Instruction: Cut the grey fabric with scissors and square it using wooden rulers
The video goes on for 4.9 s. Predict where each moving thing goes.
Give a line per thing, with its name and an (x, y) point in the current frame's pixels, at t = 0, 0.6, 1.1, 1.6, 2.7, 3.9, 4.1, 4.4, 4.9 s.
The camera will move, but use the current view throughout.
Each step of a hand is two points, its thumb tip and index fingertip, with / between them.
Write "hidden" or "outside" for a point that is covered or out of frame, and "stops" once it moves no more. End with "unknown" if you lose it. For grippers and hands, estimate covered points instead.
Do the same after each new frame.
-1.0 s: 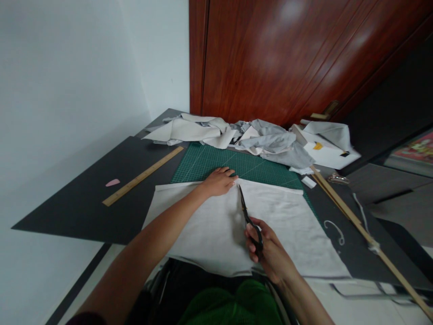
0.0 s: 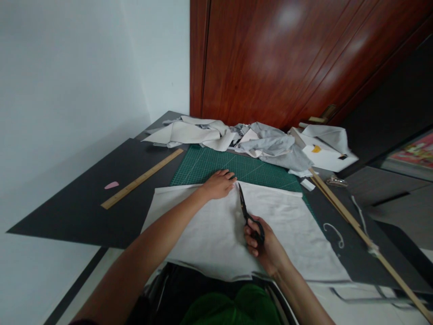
black tailor's scissors: (247, 217) (246, 212) (246, 214) (246, 214) (244, 210) (247, 213) (256, 220) (277, 234) (315, 220)
long light grey fabric piece: (290, 228) (290, 228) (290, 228) (290, 228) (290, 228) (290, 228) (290, 228) (290, 228) (322, 225)
right hand: (248, 218)/(250, 221) (245, 214)/(247, 214) (244, 216)/(245, 214) (243, 217)/(245, 213) (244, 211)/(245, 211) (249, 216)/(247, 214) (265, 231)/(258, 224) (285, 241)/(279, 239) (314, 222)/(317, 226)

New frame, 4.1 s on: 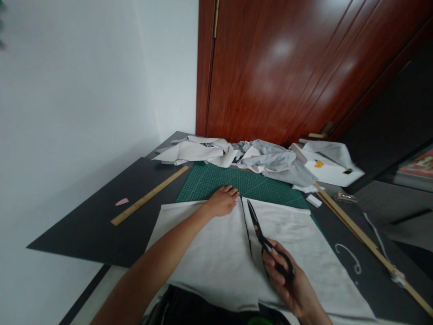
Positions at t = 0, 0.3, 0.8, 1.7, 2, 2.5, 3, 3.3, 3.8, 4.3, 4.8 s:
black tailor's scissors: (262, 238) (285, 254) (326, 239) (273, 187) (266, 194) (269, 195) (269, 196) (269, 196) (271, 193) (273, 193) (278, 200)
square light grey fabric piece: (206, 253) (206, 250) (206, 245) (207, 245) (208, 241) (213, 246) (218, 249) (227, 232) (233, 213) (237, 209) (233, 209)
long light grey fabric piece: (300, 251) (300, 251) (335, 245) (340, 246) stops
left hand: (237, 202)/(240, 196) (237, 202)/(241, 195) (236, 200)/(240, 194) (236, 203)/(239, 195) (237, 204)/(239, 196) (235, 205)/(232, 207) (253, 247)/(236, 209) (260, 223)/(244, 195) (261, 211)/(249, 198) (259, 221)/(251, 198) (259, 227)/(248, 206)
right hand: (272, 250)/(265, 243) (293, 263)/(288, 260) (325, 242)/(330, 246) (275, 200)/(277, 189) (272, 206)/(269, 198) (275, 208)/(268, 200) (277, 208)/(267, 200) (277, 208)/(267, 201) (278, 205)/(270, 197) (280, 204)/(273, 199) (252, 212)/(244, 202)

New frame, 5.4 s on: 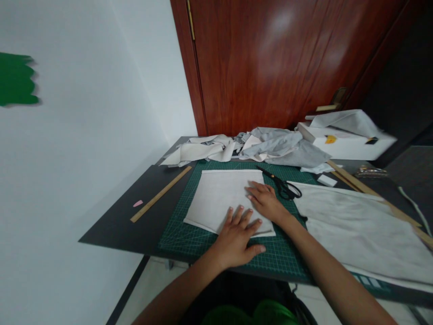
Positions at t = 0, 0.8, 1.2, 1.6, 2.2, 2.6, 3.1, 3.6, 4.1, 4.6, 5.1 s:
left hand: (265, 253)/(262, 224) (258, 268)/(244, 239) (238, 248)/(225, 247) (242, 247)/(226, 240) (238, 273)/(217, 240) (229, 270)/(213, 239) (224, 268)/(209, 239) (222, 268)/(210, 241) (220, 266)/(209, 242) (222, 266)/(209, 243) (221, 264)/(209, 239)
right hand: (250, 197)/(246, 189) (240, 230)/(236, 203) (243, 234)/(238, 205) (243, 222)/(241, 205) (248, 219)/(246, 202) (229, 246)/(214, 234) (231, 256)/(218, 246) (255, 201)/(253, 194) (282, 192)/(281, 187) (285, 191)/(285, 184) (263, 198)/(258, 193)

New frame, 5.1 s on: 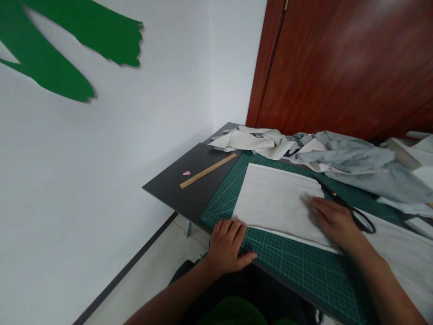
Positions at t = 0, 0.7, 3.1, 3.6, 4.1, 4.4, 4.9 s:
square light grey fabric piece: (283, 201) (276, 238) (275, 237) (275, 234) (284, 256) (288, 258) (286, 253)
long wooden ruler: outside outside hidden hidden outside (280, 204) (287, 222)
left hand: (258, 255)/(247, 226) (238, 201)/(223, 195) (258, 214)/(262, 200) (276, 237)/(259, 200) (282, 274)/(279, 220) (285, 271)/(280, 228) (253, 217)/(247, 197)
right hand: (316, 210)/(308, 202) (284, 223)/(290, 234) unknown

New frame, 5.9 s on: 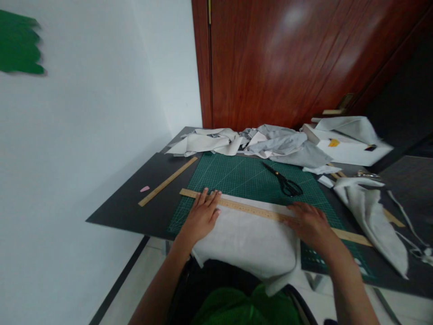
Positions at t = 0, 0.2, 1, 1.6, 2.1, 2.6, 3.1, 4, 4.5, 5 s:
square light grey fabric piece: (245, 238) (246, 240) (248, 240) (248, 241) (249, 241) (250, 242) (249, 245) (245, 248) (245, 256) (244, 251)
long wooden ruler: (264, 213) (266, 214) (278, 217) (279, 215) (285, 214) (282, 226) (281, 227) (276, 229) (278, 230) (283, 225)
left hand: (217, 210)/(222, 196) (217, 210)/(222, 198) (200, 203)/(202, 193) (197, 204)/(202, 190) (222, 216)/(222, 199) (226, 229)/(217, 211) (246, 246)/(238, 212) (252, 266)/(241, 225) (220, 273)/(211, 237) (214, 232)/(207, 220)
right hand: (288, 219)/(285, 210) (277, 218)/(269, 212) (283, 217)/(275, 214) (299, 220)/(282, 213) (285, 215)/(275, 209) (280, 227)/(271, 225) (276, 227)/(270, 225) (295, 233)/(285, 224) (292, 233)/(285, 229) (292, 225)/(282, 222)

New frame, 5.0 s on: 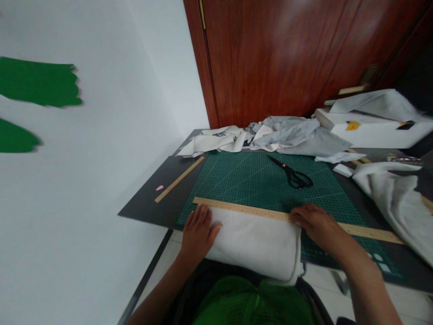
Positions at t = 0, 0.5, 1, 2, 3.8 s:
square light grey fabric piece: (247, 242) (249, 243) (243, 235) (249, 227) (254, 229)
long wooden ruler: (288, 218) (281, 225) (274, 222) (273, 213) (280, 212)
left hand: (217, 224)/(212, 213) (217, 223)/(222, 213) (218, 218)/(224, 208) (228, 223)/(227, 212) (221, 213)/(217, 198)
right hand: (299, 218)/(290, 215) (294, 229)/(293, 223) (276, 264)/(288, 253) (269, 261)/(280, 231) unknown

